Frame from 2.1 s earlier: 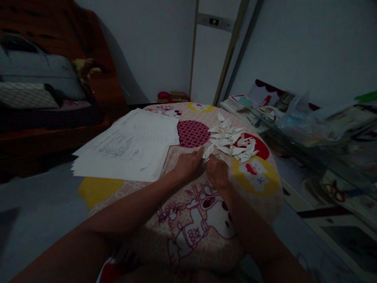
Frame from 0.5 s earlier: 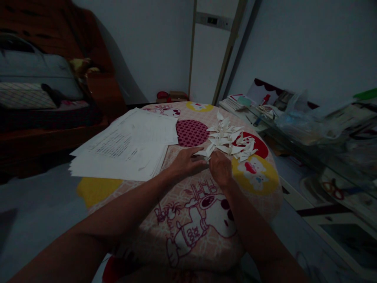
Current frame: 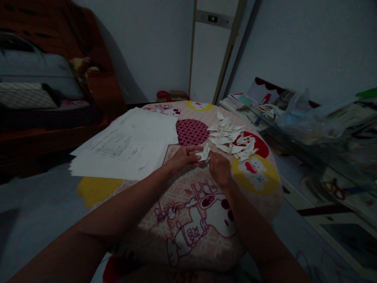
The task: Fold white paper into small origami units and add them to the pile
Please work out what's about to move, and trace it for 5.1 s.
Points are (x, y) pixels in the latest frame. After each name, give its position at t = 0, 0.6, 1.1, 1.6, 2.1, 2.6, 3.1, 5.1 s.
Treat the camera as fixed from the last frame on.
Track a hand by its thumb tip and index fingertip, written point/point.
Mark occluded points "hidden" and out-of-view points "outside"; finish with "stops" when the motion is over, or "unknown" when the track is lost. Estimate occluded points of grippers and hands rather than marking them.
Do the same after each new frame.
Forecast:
left hand: (202, 158)/(204, 150) (200, 155)/(203, 150) (187, 151)/(193, 146) (199, 165)/(201, 152) (199, 162)/(199, 158) stops
right hand: (211, 156)/(207, 154) (213, 159)/(209, 149) (217, 163)/(211, 149) (209, 157)/(205, 152) (205, 160)/(202, 153) (204, 160)/(202, 152) (203, 160)/(201, 153) (208, 157)/(204, 151)

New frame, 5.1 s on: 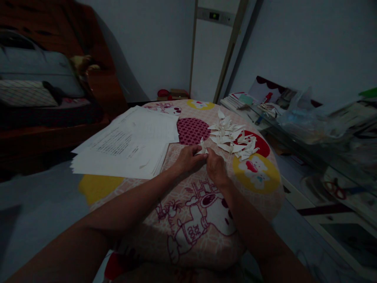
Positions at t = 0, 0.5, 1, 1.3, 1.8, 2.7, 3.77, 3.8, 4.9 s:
right hand: (209, 156)/(204, 149) (209, 155)/(206, 153) (208, 156)/(203, 154) (208, 158)/(202, 157) (206, 156)/(203, 160) (210, 157)/(203, 158) (209, 157)/(204, 152) (209, 157)/(204, 152) (210, 158)/(207, 158)

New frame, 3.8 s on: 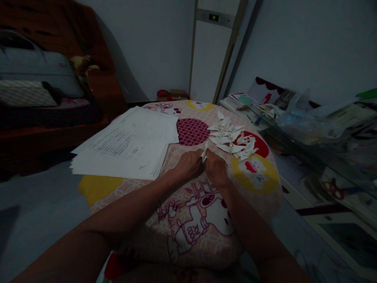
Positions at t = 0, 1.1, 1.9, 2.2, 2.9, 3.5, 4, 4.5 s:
small folded white paper origami piece: (205, 153) (208, 152) (209, 151) (213, 150) (205, 154) stops
left hand: (200, 159)/(201, 156) (203, 160)/(203, 156) (202, 161)/(207, 157) (198, 152)/(201, 152) (205, 155)/(200, 159) (209, 159)/(203, 163) stops
right hand: (209, 157)/(204, 153) (210, 159)/(206, 158) (212, 157)/(207, 156) (218, 157)/(213, 157) (214, 155)/(210, 145) (211, 159)/(205, 160) (209, 157)/(206, 161) (208, 159)/(208, 166)

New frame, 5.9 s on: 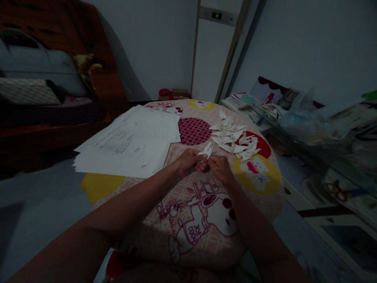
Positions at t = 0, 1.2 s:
right hand: (209, 160)/(212, 168) (213, 158)/(207, 160)

